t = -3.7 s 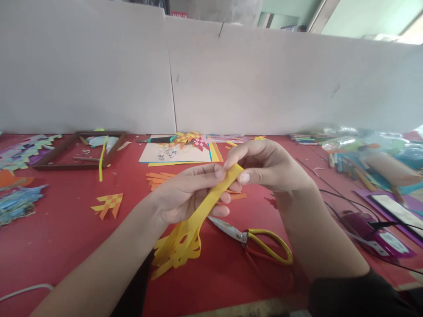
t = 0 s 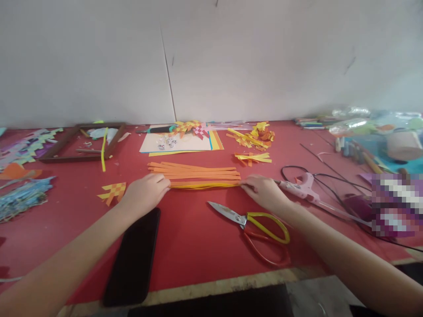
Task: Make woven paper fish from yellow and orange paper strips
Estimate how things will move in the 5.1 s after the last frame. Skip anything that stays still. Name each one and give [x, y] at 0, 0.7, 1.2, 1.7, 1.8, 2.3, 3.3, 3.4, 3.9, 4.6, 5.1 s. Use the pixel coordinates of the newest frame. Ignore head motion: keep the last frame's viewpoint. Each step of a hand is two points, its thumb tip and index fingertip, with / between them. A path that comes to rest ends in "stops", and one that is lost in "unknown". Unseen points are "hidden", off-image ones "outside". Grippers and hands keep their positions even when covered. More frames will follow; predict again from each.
bundle of yellow paper strips: [202, 186] [199, 191] [192, 192] [183, 197] [181, 197] [200, 188] [207, 194] [206, 193] [200, 187] stops
left hand: [167, 188]/[164, 190] [196, 197]/[196, 183] [212, 190]/[214, 192] [222, 191]/[222, 185] [223, 182]/[217, 180] [229, 153]/[226, 156] [224, 144]/[219, 151] [223, 143]/[218, 149] [217, 136]/[215, 141] [219, 135]/[217, 143] [222, 137]/[218, 144]
right hand: [244, 184]/[238, 186] [240, 188]/[234, 188] [239, 188]/[233, 190] [235, 189]/[228, 190] [230, 180]/[224, 170] [236, 146]/[229, 122] [225, 142]/[229, 133] [224, 140]/[229, 133] [227, 133]/[218, 131] [233, 135]/[223, 134] [230, 137]/[233, 140]

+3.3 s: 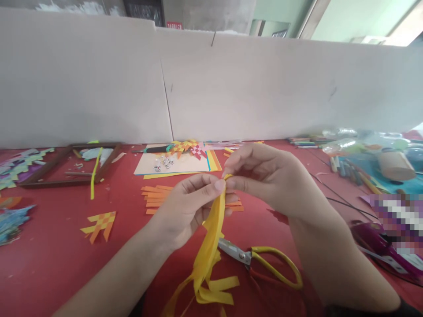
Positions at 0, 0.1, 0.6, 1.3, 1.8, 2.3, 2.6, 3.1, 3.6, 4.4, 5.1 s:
bundle of yellow paper strips: [208, 247] [207, 245] [199, 239] [199, 240] [200, 242] [199, 242] [199, 242] [193, 239] [192, 241] [191, 241] [194, 243]
left hand: [225, 182]/[219, 188] [224, 180]/[219, 186] [218, 175]/[215, 178] [220, 176]/[217, 181] [223, 179]/[219, 184] [220, 177]/[218, 181] [221, 179]/[215, 185] [223, 178]/[217, 187] [223, 179]/[220, 186] [224, 181]/[221, 187] [226, 184]/[222, 186]
right hand: [226, 181]/[230, 170] [225, 178]/[230, 170] [229, 172]/[219, 170] [235, 175]/[224, 178] [232, 178]/[236, 184] [236, 179]/[235, 187] [234, 180]/[232, 179] [236, 177]/[231, 186] [232, 176]/[231, 184] [233, 179]/[230, 182] [232, 180]/[232, 173]

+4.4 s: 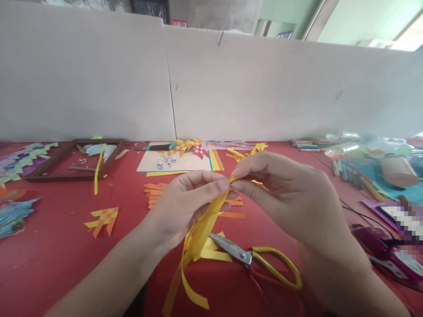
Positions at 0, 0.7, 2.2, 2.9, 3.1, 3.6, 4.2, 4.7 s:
bundle of yellow paper strips: [197, 238] [200, 240] [196, 241] [200, 243] [219, 195] [214, 188] [214, 200] [217, 191]
left hand: [230, 181]/[227, 186] [233, 183]/[228, 185] [232, 190]/[226, 195] [230, 191]/[230, 214] [226, 195]/[225, 215] [203, 201]/[198, 219] [198, 222]/[190, 236] [194, 210]/[201, 223]
right hand: [239, 179]/[237, 182] [238, 180]/[239, 173] [233, 186]/[231, 194] [238, 175]/[236, 182] [257, 157]/[258, 160] [265, 145]/[267, 145] [254, 164]/[258, 164] [261, 161]/[262, 161]

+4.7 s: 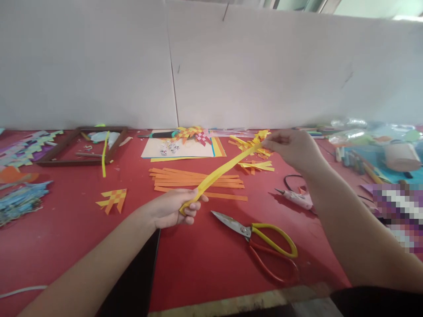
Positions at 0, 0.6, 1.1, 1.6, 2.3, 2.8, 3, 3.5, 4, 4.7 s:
bundle of yellow paper strips: [219, 173] [228, 174] [227, 176] [233, 178] [205, 177] [204, 177] [202, 178] [200, 178] [201, 179] [201, 182]
left hand: [198, 190]/[205, 201] [203, 193]/[208, 209] [202, 195]/[207, 212] [211, 203]/[213, 218] [206, 187]/[211, 192] [200, 181]/[214, 187] [202, 179]/[214, 186] [206, 182]/[211, 185] stops
right hand: [263, 144]/[264, 144] [265, 136]/[266, 135] [263, 140]/[264, 138] [264, 143]/[265, 142] [227, 184]/[218, 190] [213, 199]/[208, 207] [211, 200]/[208, 209] [210, 202]/[208, 207] [209, 204]/[209, 211] [217, 202]/[208, 207]

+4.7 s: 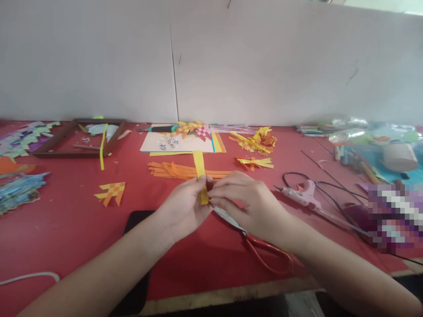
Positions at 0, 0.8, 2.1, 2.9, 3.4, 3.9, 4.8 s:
bundle of yellow paper strips: [201, 176] [224, 186] [224, 207] [222, 215] [225, 206] [218, 197] [224, 212]
left hand: [205, 178]/[212, 181] [215, 185]/[218, 212] [214, 200]/[208, 237] [215, 211]/[207, 249] [215, 216]/[214, 236] [197, 200]/[206, 215] [231, 213]/[224, 236]
right hand: [216, 196]/[207, 201] [232, 184]/[227, 159] [248, 200]/[238, 191] [244, 205]/[243, 203] [245, 198]/[246, 193] [243, 186]/[246, 182] [231, 210]/[230, 205]

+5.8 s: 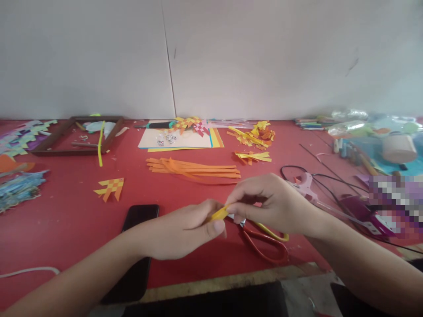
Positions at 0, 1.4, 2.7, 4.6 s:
bundle of yellow paper strips: [217, 215] [216, 202] [209, 212] [184, 198]
scissors with yellow and red handles: [245, 223] [245, 223] [245, 223] [263, 205]
left hand: [228, 217]/[222, 228] [221, 200]/[213, 227] [203, 225]/[195, 210] [198, 177]/[200, 173]
right hand: [227, 209]/[227, 216] [221, 204]/[217, 204] [227, 193]/[237, 201] [257, 220]/[262, 216]

